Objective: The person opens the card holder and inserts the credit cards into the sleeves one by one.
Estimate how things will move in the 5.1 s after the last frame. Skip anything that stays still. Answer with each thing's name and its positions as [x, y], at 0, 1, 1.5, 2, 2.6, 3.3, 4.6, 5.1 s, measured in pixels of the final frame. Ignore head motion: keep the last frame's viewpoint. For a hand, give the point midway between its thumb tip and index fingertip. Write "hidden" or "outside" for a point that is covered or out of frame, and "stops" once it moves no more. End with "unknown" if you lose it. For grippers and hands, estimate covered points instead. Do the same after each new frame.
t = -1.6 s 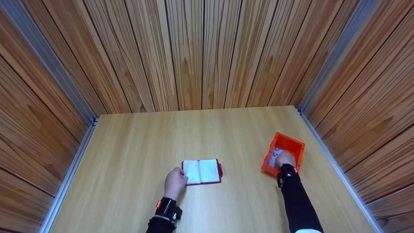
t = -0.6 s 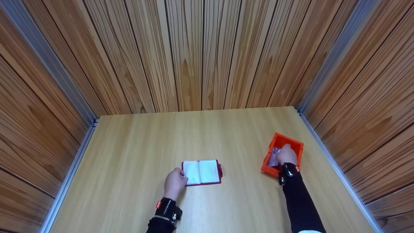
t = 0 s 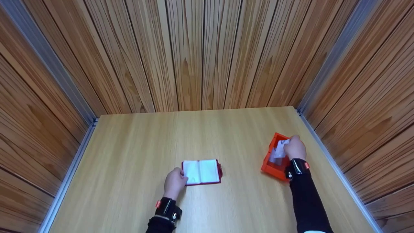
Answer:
white credit card: [281, 148] [275, 138] [258, 139] [240, 145] [222, 154] [210, 164] [203, 170] [203, 169]
right hand: [292, 143] [286, 131] [268, 131] [250, 137] [229, 147] [216, 155] [209, 162] [209, 161]

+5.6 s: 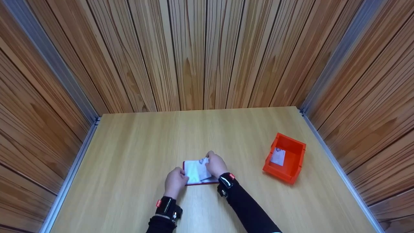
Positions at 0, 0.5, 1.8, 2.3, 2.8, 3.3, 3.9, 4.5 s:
white credit card: [204, 169] [201, 170] [195, 171] stops
right hand: [210, 161] [207, 163] [202, 165] [201, 165] [204, 162] [211, 158] [217, 159] [217, 163]

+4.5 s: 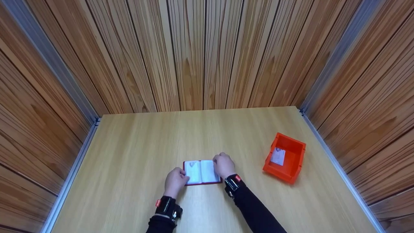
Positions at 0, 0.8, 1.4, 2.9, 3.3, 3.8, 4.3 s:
left hand: [189, 177] [189, 177] [189, 177] [189, 174] [200, 174] [203, 178] [203, 177]
right hand: [217, 163] [217, 165] [212, 167] stops

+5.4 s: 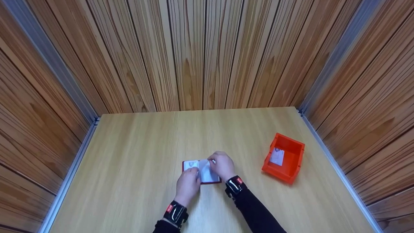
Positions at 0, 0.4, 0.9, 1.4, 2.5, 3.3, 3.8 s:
left hand: [202, 175] [199, 173] [193, 173] [191, 174] [188, 177] stops
right hand: [212, 161] [214, 159] [215, 164] [215, 166] [215, 168] [218, 163] [237, 151]

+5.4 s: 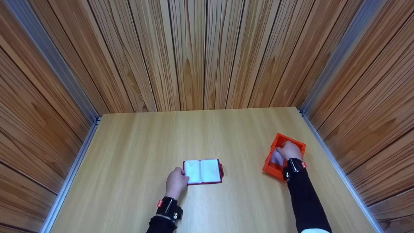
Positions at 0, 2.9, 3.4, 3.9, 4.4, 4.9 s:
white credit card: [277, 157] hidden hidden [277, 152] [283, 144] [283, 137]

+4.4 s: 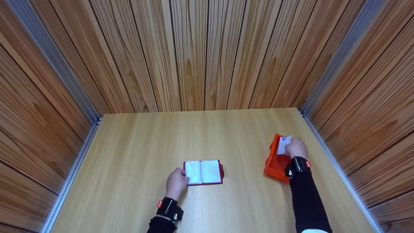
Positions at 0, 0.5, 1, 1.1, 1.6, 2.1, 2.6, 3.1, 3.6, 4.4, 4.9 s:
white credit card: [284, 145] [284, 137] [266, 135] [262, 135] [243, 140] [231, 146] [218, 154] [209, 163] [206, 167] stops
right hand: [294, 146] [293, 138] [275, 135] [271, 136] [253, 140] [240, 146] [227, 154] [218, 162] [216, 166] stops

